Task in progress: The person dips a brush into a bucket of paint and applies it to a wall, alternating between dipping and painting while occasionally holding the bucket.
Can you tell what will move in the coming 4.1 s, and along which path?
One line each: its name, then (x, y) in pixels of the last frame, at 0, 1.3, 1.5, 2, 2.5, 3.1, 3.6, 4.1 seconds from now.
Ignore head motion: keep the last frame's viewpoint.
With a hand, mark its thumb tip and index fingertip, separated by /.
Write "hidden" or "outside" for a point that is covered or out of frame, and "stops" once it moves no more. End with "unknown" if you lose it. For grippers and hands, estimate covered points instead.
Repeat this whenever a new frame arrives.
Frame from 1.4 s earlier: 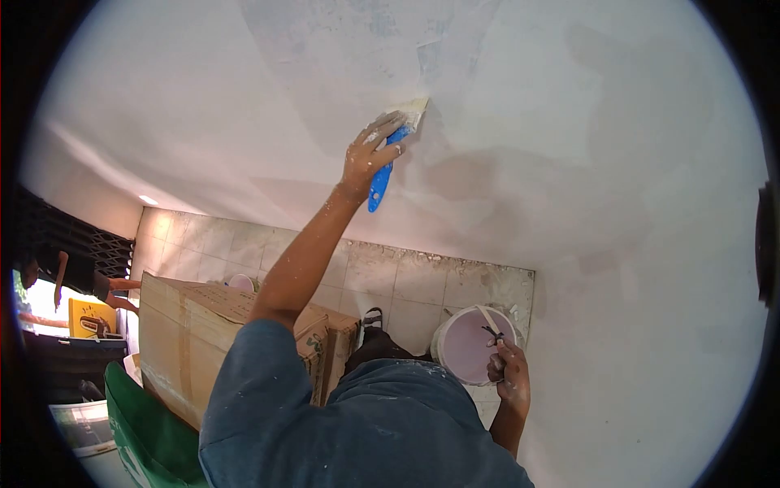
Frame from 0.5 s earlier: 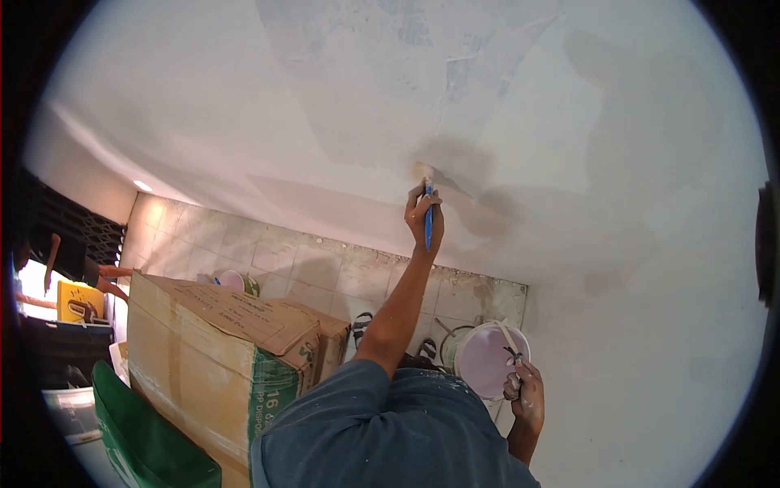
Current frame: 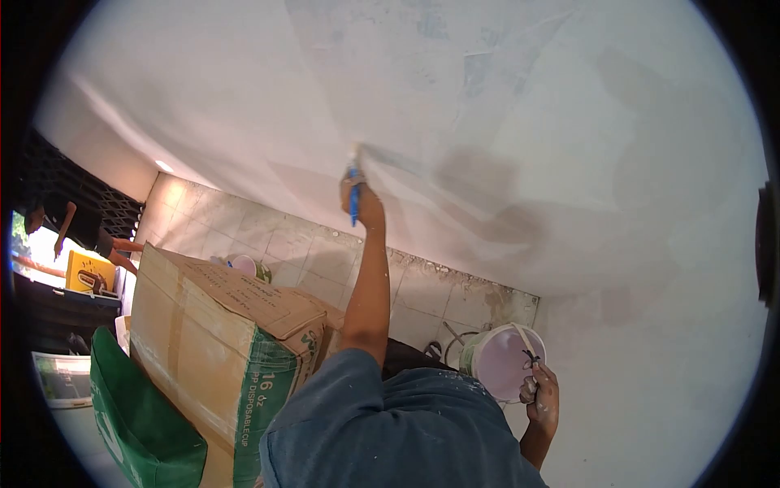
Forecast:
blue-handled paintbrush: (355, 181) (376, 181) (361, 175) (449, 205) (473, 211) (464, 186) (447, 209) (422, 210)
white and green paint bucket with handle: (505, 362) (489, 378) (486, 385) (485, 380) (502, 390) (515, 392) stops
left hand: (364, 175)/(367, 175) (379, 176)/(380, 173) (366, 171)/(367, 171) (445, 201)/(447, 204) (479, 205)/(475, 207) (473, 174)/(470, 175) (457, 190)/(457, 191) (432, 194)/(432, 194)
right hand: (537, 367)/(530, 370) (529, 382)/(523, 386) (527, 387)/(520, 391) (521, 387)/(516, 390) (538, 394)/(530, 397) (549, 391)/(542, 394) stops

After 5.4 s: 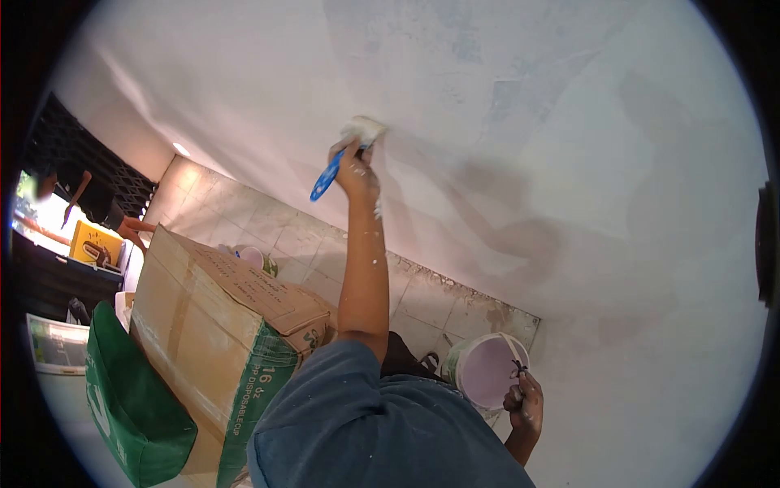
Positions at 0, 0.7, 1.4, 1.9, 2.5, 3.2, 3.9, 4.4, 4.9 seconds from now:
blue-handled paintbrush: (344, 152) (461, 215) (378, 367) (341, 401) (345, 386) (351, 398) (369, 393) (363, 395) (367, 404)
white and green paint bucket with handle: (487, 371) (507, 412) (499, 436) (489, 450) (493, 451) (484, 473) (495, 465) (482, 465) (486, 453)
left hand: (364, 144)/(356, 145) (470, 206)/(467, 209) (387, 366)/(381, 367) (351, 402)/(349, 400) (357, 392)/(354, 389) (358, 404)/(353, 402) (377, 400)/(373, 395) (374, 401)/(370, 395) (378, 398)/(382, 395)
right hand: (524, 375)/(516, 378) (541, 415)/(534, 416) (535, 434)/(528, 435) (527, 447)/(519, 449) (530, 446)/(522, 449) (529, 474)/(521, 475) (545, 474)/(538, 473) (529, 464)/(522, 470) (523, 436)/(513, 437)

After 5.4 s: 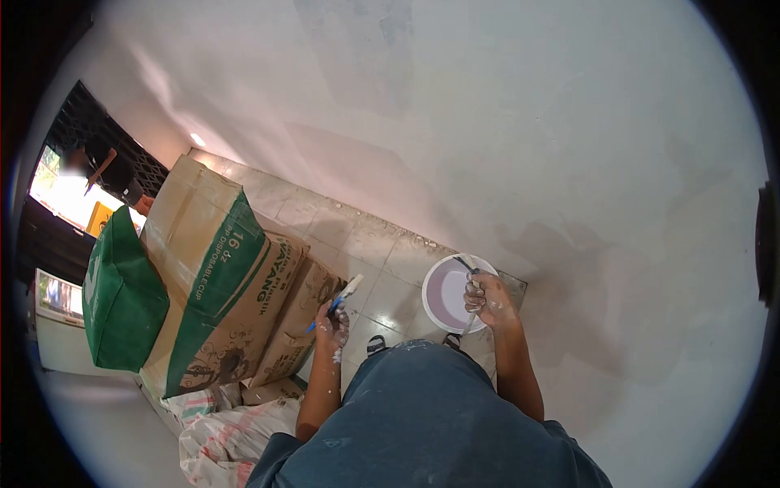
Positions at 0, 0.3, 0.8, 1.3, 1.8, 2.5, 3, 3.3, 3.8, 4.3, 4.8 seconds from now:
blue-handled paintbrush: (336, 301) (344, 290) (386, 315) (408, 305) (455, 326) (496, 285) (511, 268) (504, 272) (495, 275) (460, 288) (443, 280)
white and green paint bucket with handle: (459, 294) (480, 294) (500, 304) (516, 301) (511, 300) (522, 295) (526, 298) (526, 302) (532, 292) (539, 286) (528, 281)
left hand: (331, 300)/(335, 305) (337, 285)/(342, 298) (373, 314)/(382, 319) (395, 296)/(398, 305) (471, 319)/(443, 322) (506, 285)/(493, 290) (506, 277)/(504, 271) (500, 277)/(501, 271) (496, 276)/(489, 272) (453, 288)/(449, 283) (436, 284)/(440, 278)
right hand: (473, 277)/(479, 282) (496, 264)/(500, 274) (514, 280)/(523, 287) (529, 279)/(536, 283) (534, 281)/(540, 282) (546, 261)/(555, 271) (545, 258)/(562, 268) (544, 261)/(553, 273) (552, 252)/(565, 265) (555, 248)/(562, 259) (552, 246)/(561, 255)

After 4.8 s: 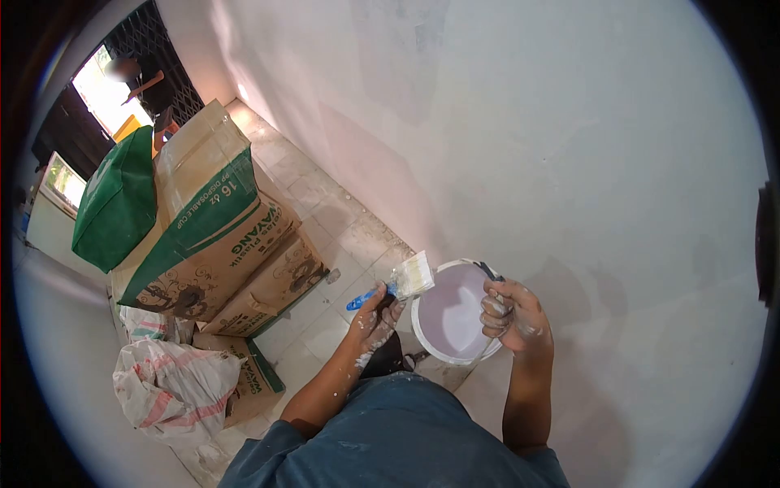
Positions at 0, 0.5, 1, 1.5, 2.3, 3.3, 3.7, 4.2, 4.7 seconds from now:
blue-handled paintbrush: (390, 287) (399, 144) (446, 169) (511, 220) (559, 261) (474, 191) (588, 293) (576, 269) (591, 305)
white and green paint bucket with handle: (458, 311) (479, 285) (473, 306) (456, 316) (485, 339) (494, 368) (497, 376) (521, 384) (527, 401)
left hand: (381, 288)/(389, 284) (408, 147)/(408, 142) (446, 175)/(448, 172) (508, 217)/(508, 219) (554, 254)/(554, 256) (492, 196)/(493, 198) (587, 289)/(586, 289) (579, 267)/(581, 271) (593, 306)/(593, 309)
right hand: (497, 283)/(505, 297) (520, 287)/(524, 298) (506, 309)/(507, 313) (492, 319)/(491, 323) (517, 351)/(516, 356) (522, 391)/(519, 397) (522, 396)/(521, 401) (534, 408)/(531, 412) (536, 412)/(531, 412)

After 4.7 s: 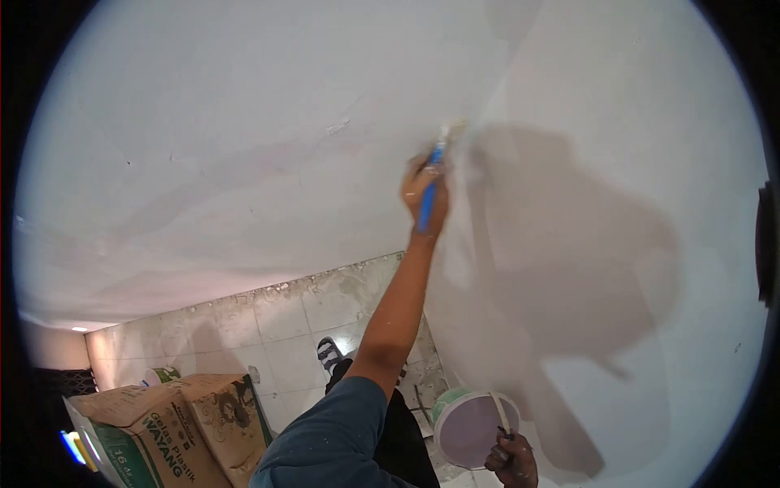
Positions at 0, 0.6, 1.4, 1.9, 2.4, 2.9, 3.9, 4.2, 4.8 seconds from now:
blue-handled paintbrush: (435, 171) (472, 180) (423, 187) (400, 178) (340, 197) (439, 168) (200, 427) (119, 365) (83, 322)
white and green paint bucket with handle: (474, 427) (469, 417) (477, 408) (465, 417) (463, 426) (464, 443) outside outside (127, 429)
left hand: (443, 168)/(446, 172) (470, 174)/(477, 179) (427, 176)/(434, 182) (405, 170)/(407, 177) (358, 181)/(367, 185) (448, 164)/(449, 172) (192, 412)/(194, 408) (112, 352)/(113, 356) (78, 309)/(78, 309)
right hand: (502, 436)/(499, 433) (509, 444)/(509, 441) (508, 437)/(509, 433) (497, 440)/(497, 435) (496, 461)/(495, 452) (493, 468)/(489, 458) outside outside (101, 439)/(118, 451)

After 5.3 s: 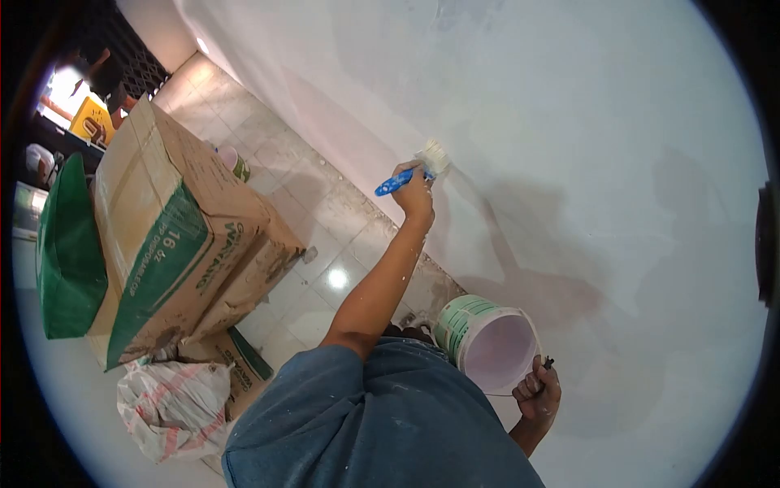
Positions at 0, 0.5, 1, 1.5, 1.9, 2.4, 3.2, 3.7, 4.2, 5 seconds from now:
blue-handled paintbrush: (411, 172) (431, 195) (437, 179) (425, 112) (424, 108) (401, 155) (413, 162) (429, 154) (477, 141) (430, 159)
white and green paint bucket with handle: (491, 346) (517, 370) (524, 377) (516, 374) (500, 365) (483, 357) (489, 364) (485, 346) (480, 348) (471, 352)
left hand: (430, 156)/(426, 154) (443, 178)/(438, 176) (446, 164)/(441, 160) (426, 96)/(419, 91) (436, 99)/(433, 94) (412, 144)/(412, 137) (427, 140)/(434, 142) (446, 134)/(452, 138) (492, 124)/(498, 125) (446, 143)/(448, 153)
right hand: (543, 366)/(540, 372) (565, 382)/(561, 385) (572, 388)/(568, 397) (565, 382)/(562, 389) (551, 375)/(546, 384) (532, 365)/(529, 377) (536, 373)/(532, 385) (536, 364)/(535, 374) (532, 364)/(532, 373) (521, 368)/(520, 380)

